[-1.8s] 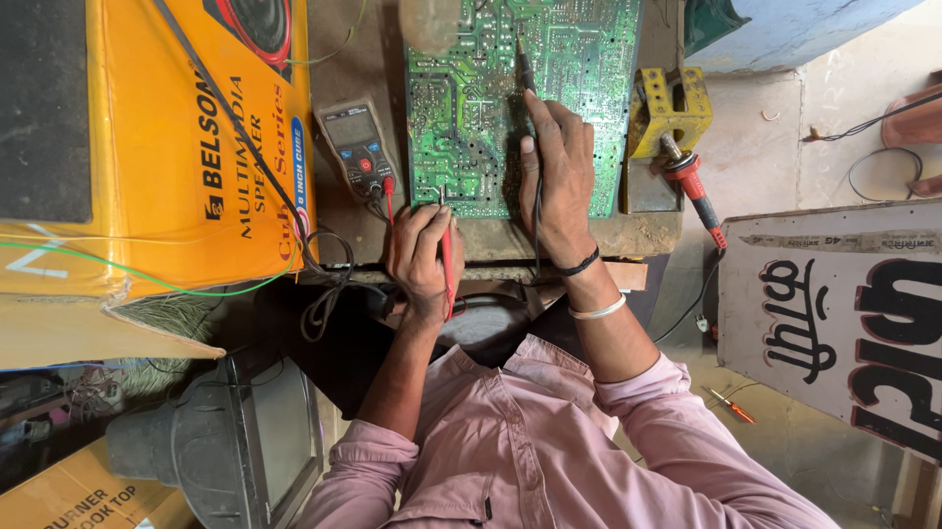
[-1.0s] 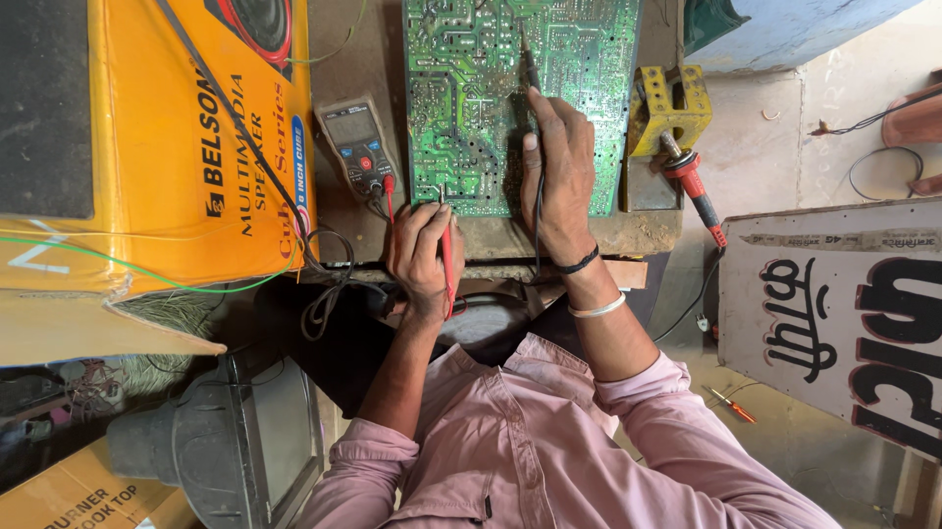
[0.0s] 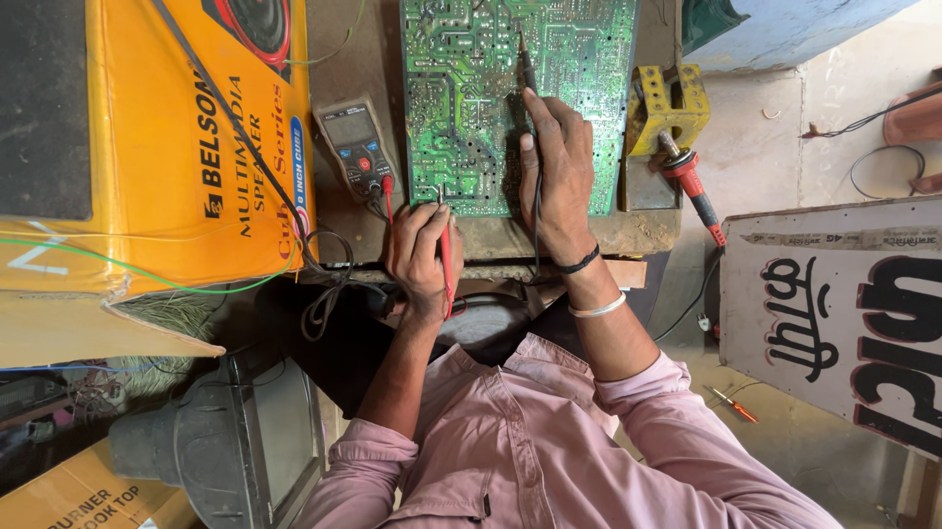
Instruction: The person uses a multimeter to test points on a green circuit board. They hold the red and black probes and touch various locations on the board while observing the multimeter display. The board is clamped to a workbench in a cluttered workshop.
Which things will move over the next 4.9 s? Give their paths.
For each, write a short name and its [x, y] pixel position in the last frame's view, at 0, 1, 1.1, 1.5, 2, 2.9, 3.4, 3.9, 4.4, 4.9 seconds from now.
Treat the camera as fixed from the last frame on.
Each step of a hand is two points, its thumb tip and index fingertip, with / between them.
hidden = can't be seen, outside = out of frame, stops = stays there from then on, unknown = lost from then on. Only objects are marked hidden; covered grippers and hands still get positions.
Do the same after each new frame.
black multimeter probe: [530, 103] [536, 137] [536, 137] [549, 142] [530, 165] [520, 169] [528, 168] [520, 169] [543, 151] [528, 152]
right hand: [528, 133]/[533, 91] [531, 147]/[537, 135] [530, 146]/[536, 134] [542, 147]/[556, 142] [529, 159]/[528, 152] [513, 163]/[509, 155] [526, 159]/[521, 152] [514, 166]/[512, 157] [539, 150]/[537, 122] [523, 152]/[526, 130]

